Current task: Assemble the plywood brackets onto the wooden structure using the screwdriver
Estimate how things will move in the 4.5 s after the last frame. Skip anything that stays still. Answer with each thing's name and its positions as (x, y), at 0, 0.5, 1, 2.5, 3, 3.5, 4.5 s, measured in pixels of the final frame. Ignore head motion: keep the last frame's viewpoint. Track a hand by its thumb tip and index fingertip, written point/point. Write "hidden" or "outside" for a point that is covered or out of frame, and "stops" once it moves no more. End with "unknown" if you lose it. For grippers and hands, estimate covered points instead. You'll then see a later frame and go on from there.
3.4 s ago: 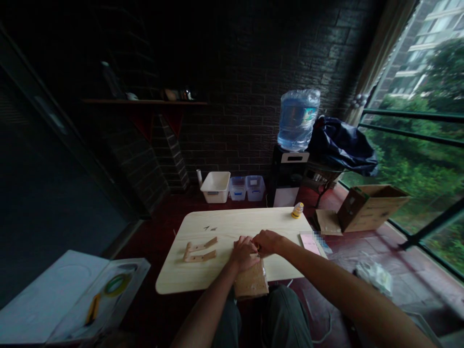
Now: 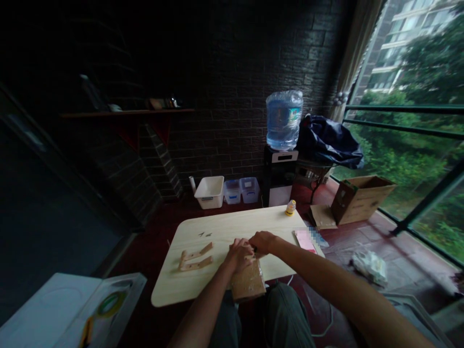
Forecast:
right hand: (257, 254)/(254, 248) (253, 252)/(255, 247) (257, 255)/(254, 248) (253, 251)/(254, 246) (246, 252)/(248, 247) (255, 253)/(255, 248) (256, 258)/(253, 250)

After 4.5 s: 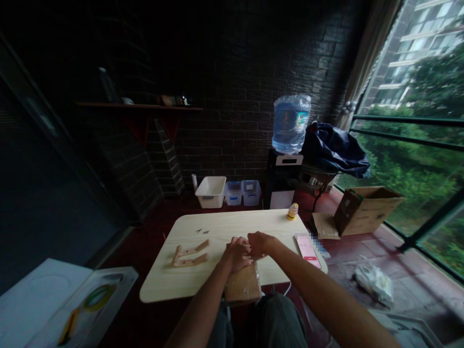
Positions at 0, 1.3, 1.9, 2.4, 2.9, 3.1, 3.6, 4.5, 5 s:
right hand: (254, 257)/(251, 249) (254, 257)/(256, 253) (251, 252)/(253, 246) (248, 253)/(249, 247) (245, 252)/(247, 243) (248, 249)/(250, 245) (248, 250)/(249, 243) (252, 255)/(249, 245) (252, 253)/(252, 243)

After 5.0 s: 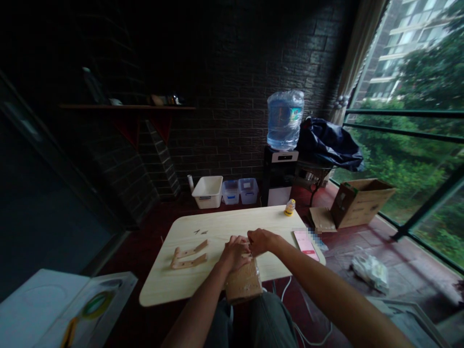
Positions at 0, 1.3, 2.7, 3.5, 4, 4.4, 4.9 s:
left hand: (249, 262)/(249, 254) (250, 261)/(250, 255) (249, 263)/(248, 253) (250, 260)/(248, 252) (252, 261)/(250, 253) (249, 261)/(251, 254) (246, 259)/(237, 239)

